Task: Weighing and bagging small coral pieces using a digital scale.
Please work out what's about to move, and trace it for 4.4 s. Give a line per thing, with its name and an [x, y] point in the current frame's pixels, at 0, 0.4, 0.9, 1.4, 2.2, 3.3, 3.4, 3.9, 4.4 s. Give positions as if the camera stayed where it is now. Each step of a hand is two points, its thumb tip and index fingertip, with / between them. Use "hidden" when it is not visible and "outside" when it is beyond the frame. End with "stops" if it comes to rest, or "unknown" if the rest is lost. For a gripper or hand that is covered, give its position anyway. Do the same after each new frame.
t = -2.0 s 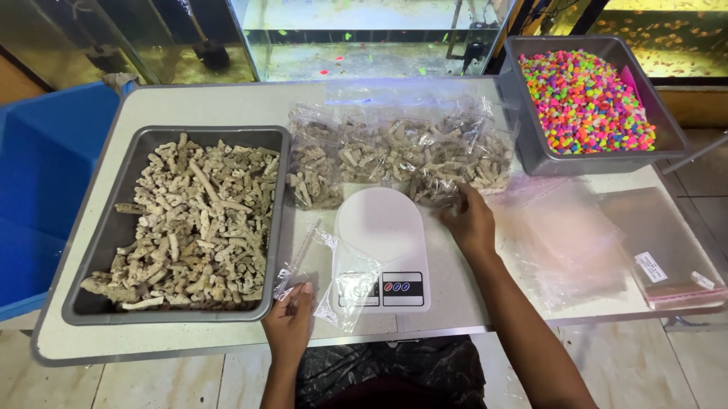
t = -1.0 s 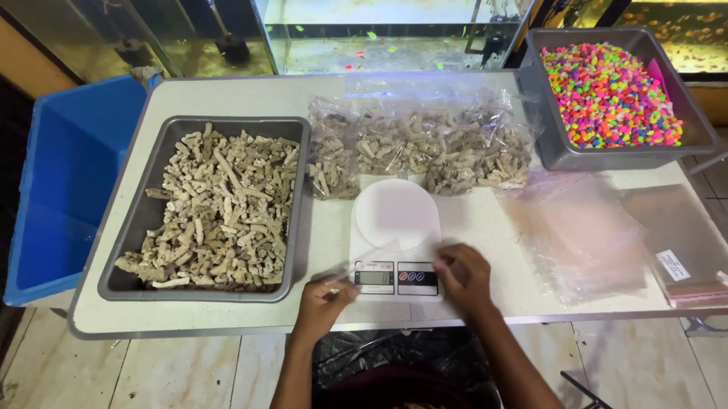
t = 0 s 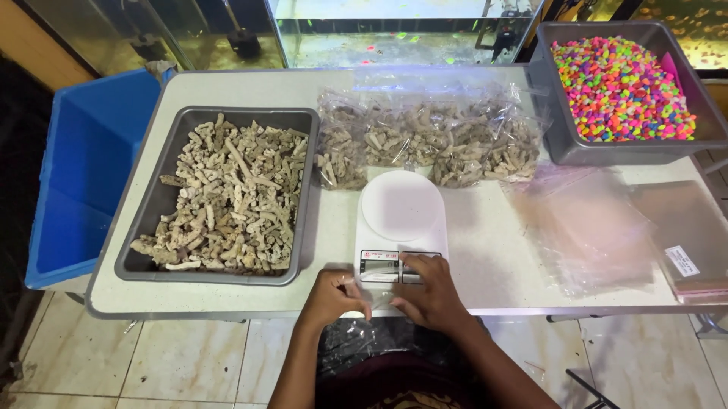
clear plastic bag: [381, 290] [387, 283] [388, 273] [391, 261] [394, 250] [405, 240] [406, 237] [400, 222] [402, 221]
left hand: [379, 318]/[360, 306] [361, 311]/[349, 248] [352, 269]/[354, 270] [360, 234]/[362, 242] [381, 247]/[366, 229] [441, 262]/[414, 238] [435, 255]/[411, 237] [423, 249]/[416, 231] [414, 246]/[415, 234]
right hand: [393, 299]/[399, 289] [414, 277]/[415, 278] [412, 272]/[408, 280] [420, 255]/[416, 249] [438, 233]/[431, 220] [425, 238]/[424, 233] [426, 241]/[423, 231] stops

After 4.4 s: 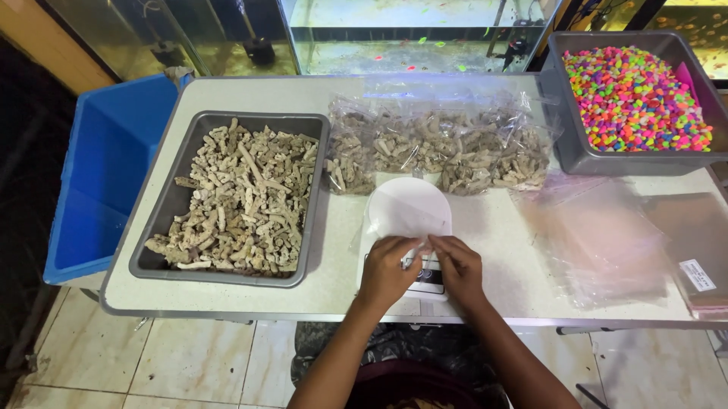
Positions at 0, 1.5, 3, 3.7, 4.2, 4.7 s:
clear plastic bag: [409, 227] [414, 224] [433, 217] [413, 222] [407, 228] [400, 224]
left hand: [420, 252]/[422, 241] [418, 265]/[436, 262] [402, 292]/[366, 236] [378, 243]/[372, 218] [353, 232]/[352, 220] [426, 276]/[413, 239]
right hand: [438, 248]/[428, 236] [414, 259]/[419, 233] [434, 235]/[466, 201] [419, 253]/[425, 231] [429, 247]/[432, 238] [431, 251]/[422, 237]

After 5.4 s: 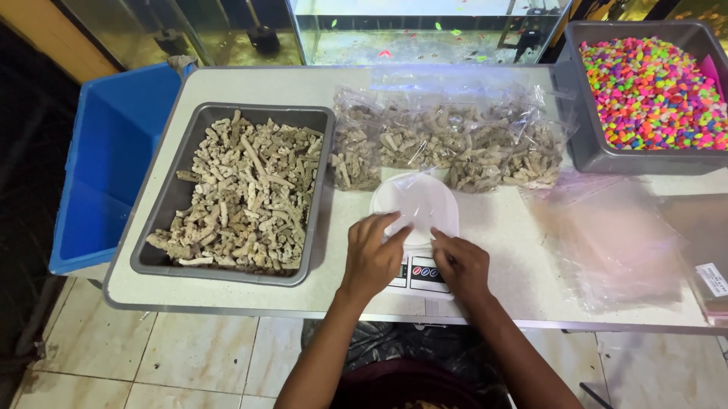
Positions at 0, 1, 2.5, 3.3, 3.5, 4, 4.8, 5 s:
long coral piece: hidden hidden [409, 237] [418, 244] [419, 246] [418, 244] [422, 254] [420, 253]
left hand: [399, 237]/[411, 231] [274, 225]/[260, 207] [400, 250]/[401, 237] [415, 253]/[416, 242] [415, 257]/[402, 241] [393, 247]/[400, 240] [396, 248]/[404, 234] [400, 251]/[403, 232]
right hand: [436, 245]/[431, 232] [444, 246]/[444, 221] [443, 245]/[443, 220] [441, 246]/[439, 233] [444, 240]/[444, 234] [447, 242]/[449, 232] [452, 248]/[451, 234] [449, 248]/[449, 236]

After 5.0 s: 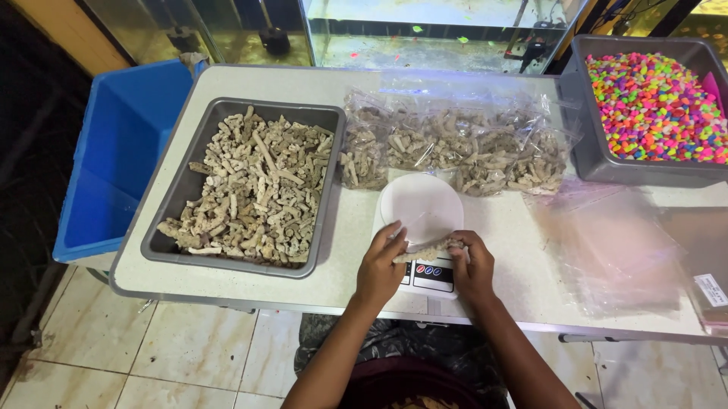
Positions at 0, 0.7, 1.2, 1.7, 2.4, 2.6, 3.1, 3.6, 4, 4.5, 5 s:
clear plastic bag: [421, 216] [422, 218] [421, 212] [417, 211] [421, 212] [433, 210] [435, 207] [420, 202] [423, 209] [430, 201] [424, 204]
long coral piece: [425, 252] [431, 225] [416, 207] [412, 207] [417, 196] [431, 199] [440, 213] [432, 217] [426, 220] [425, 208] [424, 198]
left hand: [404, 250]/[408, 232] [415, 252]/[414, 229] [414, 252]/[415, 229] [416, 253]/[417, 229] [413, 245]/[413, 219] [415, 233]/[413, 203] [418, 224]/[414, 196] [396, 174]/[395, 150] [426, 192]/[406, 164] [429, 222]/[418, 196] [398, 210]/[401, 184]
right hand: [453, 250]/[453, 238] [439, 247]/[449, 248] [447, 237]/[448, 223] [434, 233]/[442, 231] [457, 223]/[447, 197] [460, 201]/[449, 193] [461, 194]/[452, 175] [447, 213]/[452, 207] [436, 187]/[442, 189] [422, 190]/[434, 190] [443, 200]/[443, 199]

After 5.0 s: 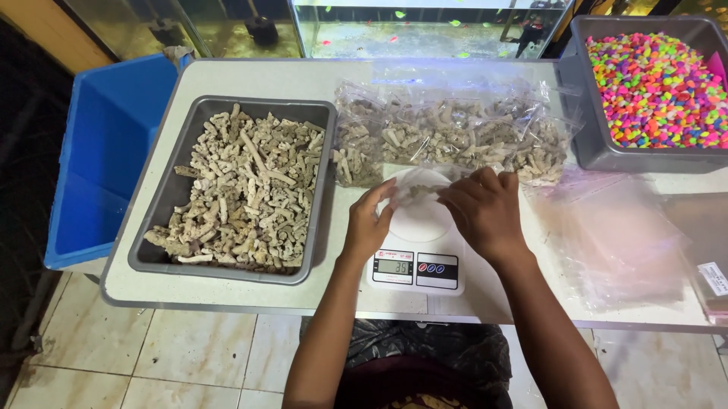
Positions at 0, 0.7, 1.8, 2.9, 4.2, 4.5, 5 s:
clear plastic bag: [421, 199] [432, 209] [422, 211] stops
left hand: [394, 206]/[397, 180] [396, 215]/[391, 191] [384, 221]/[380, 203] [254, 229]/[236, 208] [242, 204]/[228, 180] [251, 197]/[243, 190] [245, 208]/[249, 199]
right hand: [440, 196]/[441, 195] [435, 233]/[473, 184] [456, 215]/[454, 199] [491, 208]/[482, 201] stops

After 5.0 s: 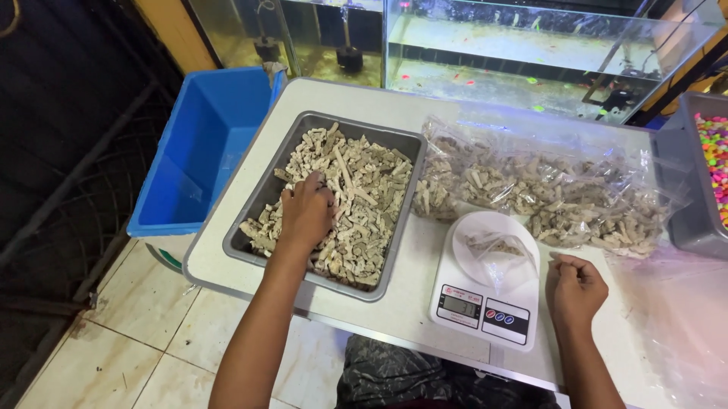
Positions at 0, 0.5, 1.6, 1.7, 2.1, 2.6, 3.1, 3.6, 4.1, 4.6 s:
handful of small coral pieces: hidden hidden [329, 208] [329, 202] [390, 222] [480, 252] stops
left hand: [325, 219]/[331, 212] [333, 213]/[335, 204] [335, 212]/[342, 202] [344, 203]/[349, 194] [503, 273]/[513, 277] [515, 262]/[517, 270] [378, 239]/[372, 227] [363, 269]/[361, 254] [357, 253]/[363, 237] [359, 241]/[348, 233]

